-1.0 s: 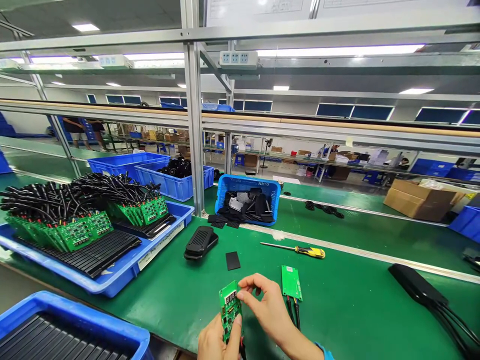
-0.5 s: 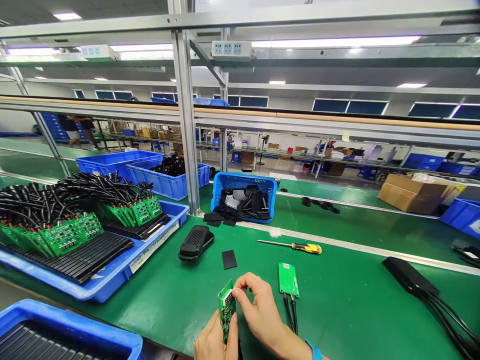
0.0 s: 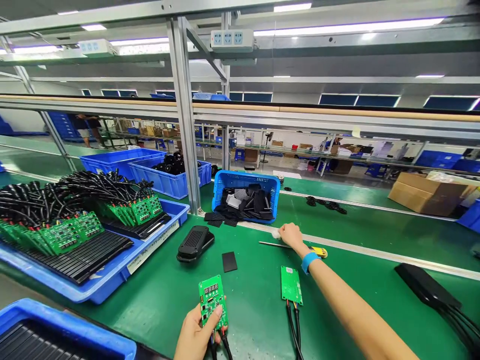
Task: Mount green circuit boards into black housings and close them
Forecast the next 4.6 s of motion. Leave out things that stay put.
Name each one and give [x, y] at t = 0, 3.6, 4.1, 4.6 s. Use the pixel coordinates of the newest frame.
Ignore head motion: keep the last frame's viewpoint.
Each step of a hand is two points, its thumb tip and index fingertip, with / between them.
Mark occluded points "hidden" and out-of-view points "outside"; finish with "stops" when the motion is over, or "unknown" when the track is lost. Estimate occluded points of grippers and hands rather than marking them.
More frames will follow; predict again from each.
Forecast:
green circuit board with cables: [213, 302] hidden [168, 258] [168, 258]
green circuit board with cables: [291, 284] hidden hidden [271, 328]
black housing shell: [193, 240] [208, 233] [209, 278] [222, 334]
left hand: [224, 305]/[224, 309] [209, 236]/[204, 227] [211, 286]/[205, 270] [224, 345]/[218, 300]

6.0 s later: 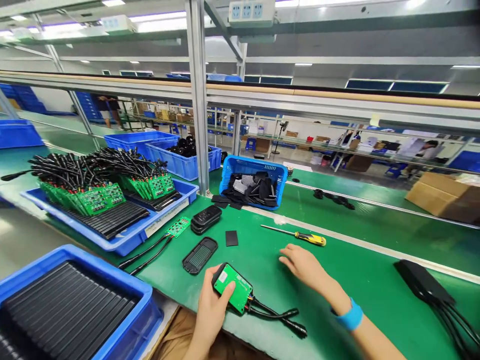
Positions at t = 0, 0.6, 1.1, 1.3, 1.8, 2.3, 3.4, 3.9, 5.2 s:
green circuit board with cables: [233, 287] [237, 287] [237, 286] [236, 287] [236, 288] [216, 303] outside [165, 352] [210, 320]
black housing shell: [231, 289] [235, 290] [236, 290] [236, 292] [236, 291] [215, 307] outside [161, 358] [208, 323]
yellow and black screwdriver: [301, 236] [299, 236] [274, 274] [270, 273] [291, 263] [300, 286] stops
left hand: [233, 281]/[224, 270] [232, 280]/[226, 270] [231, 278]/[227, 261] [231, 279]/[228, 261] [233, 281]/[228, 262] [214, 286]/[214, 271] outside/[184, 340] [152, 337]/[173, 318] [214, 305]/[228, 299]
right hand: [281, 258]/[277, 260] [304, 238]/[302, 234] [260, 271]/[262, 274] [255, 276]/[257, 280] [293, 265]/[287, 261] [241, 348]/[245, 346] outside outside [236, 348]/[229, 347]

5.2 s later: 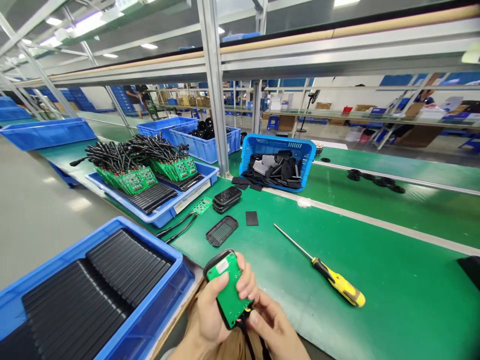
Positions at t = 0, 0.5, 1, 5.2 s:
green circuit board with cables: [229, 288] [282, 258] [282, 259] hidden
black housing shell: [227, 290] [281, 261] [281, 261] [241, 352]
black ribbed housing cover: [222, 231] [222, 231] [226, 223] [241, 338]
black rectangular pad: [252, 218] [254, 215] [228, 221] hidden
left hand: [231, 276]/[245, 272] [259, 221]/[251, 212] [231, 229]/[222, 212] [249, 358]/[250, 336]
right hand: [254, 315]/[248, 312] [298, 283]/[287, 272] [293, 286]/[287, 274] outside/[246, 335]

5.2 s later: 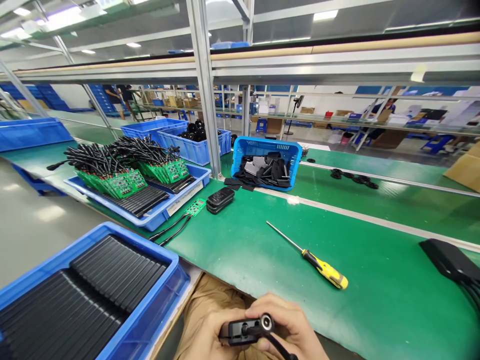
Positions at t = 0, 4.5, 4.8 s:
green circuit board with cables: [196, 207] hidden [245, 268]
black housing shell: [220, 198] [231, 258] [238, 271]
left hand: [248, 344]/[248, 325] [233, 266]/[226, 234] [241, 289]/[237, 244]

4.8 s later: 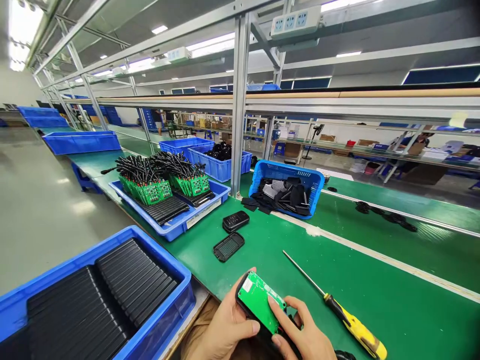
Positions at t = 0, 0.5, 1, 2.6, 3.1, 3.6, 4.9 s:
green circuit board with cables: [261, 301] [259, 290] [257, 286] [260, 301] [227, 307] [221, 322] [222, 322]
black housing shell: [259, 304] [257, 291] [256, 289] [258, 302] [224, 308] [218, 327] [220, 324]
yellow and black screwdriver: [335, 307] [335, 307] [328, 274] [334, 282] stops
left hand: [260, 326]/[255, 271] [261, 287]/[254, 268] [251, 280]/[248, 258] [259, 305]/[242, 269] [236, 323]/[242, 300] [204, 297]/[225, 297] [207, 301]/[230, 305]
right hand: [277, 332]/[269, 300] [295, 312]/[283, 292] [318, 270]/[325, 272] [272, 311]/[266, 294] unknown

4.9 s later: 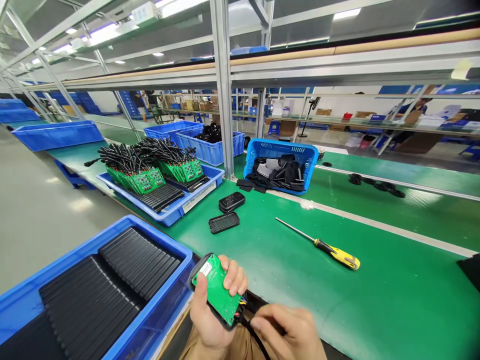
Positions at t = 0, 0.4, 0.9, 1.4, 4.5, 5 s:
green circuit board with cables: [218, 288] [221, 295] [225, 301] [231, 299] hidden hidden
black housing shell: [216, 290] [220, 297] [226, 301] [230, 300] hidden hidden
black ribbed housing cover: [223, 222] [223, 222] [223, 222] [223, 222] [227, 220] [242, 250]
left hand: [202, 272]/[225, 274] [208, 274]/[229, 280] [214, 297]/[232, 287] [217, 290]/[236, 288] [231, 226]/[224, 211] [245, 244]/[241, 232]
right hand: [249, 321]/[253, 329] [253, 321]/[261, 317] [252, 311]/[262, 327] [258, 309]/[265, 323] unknown

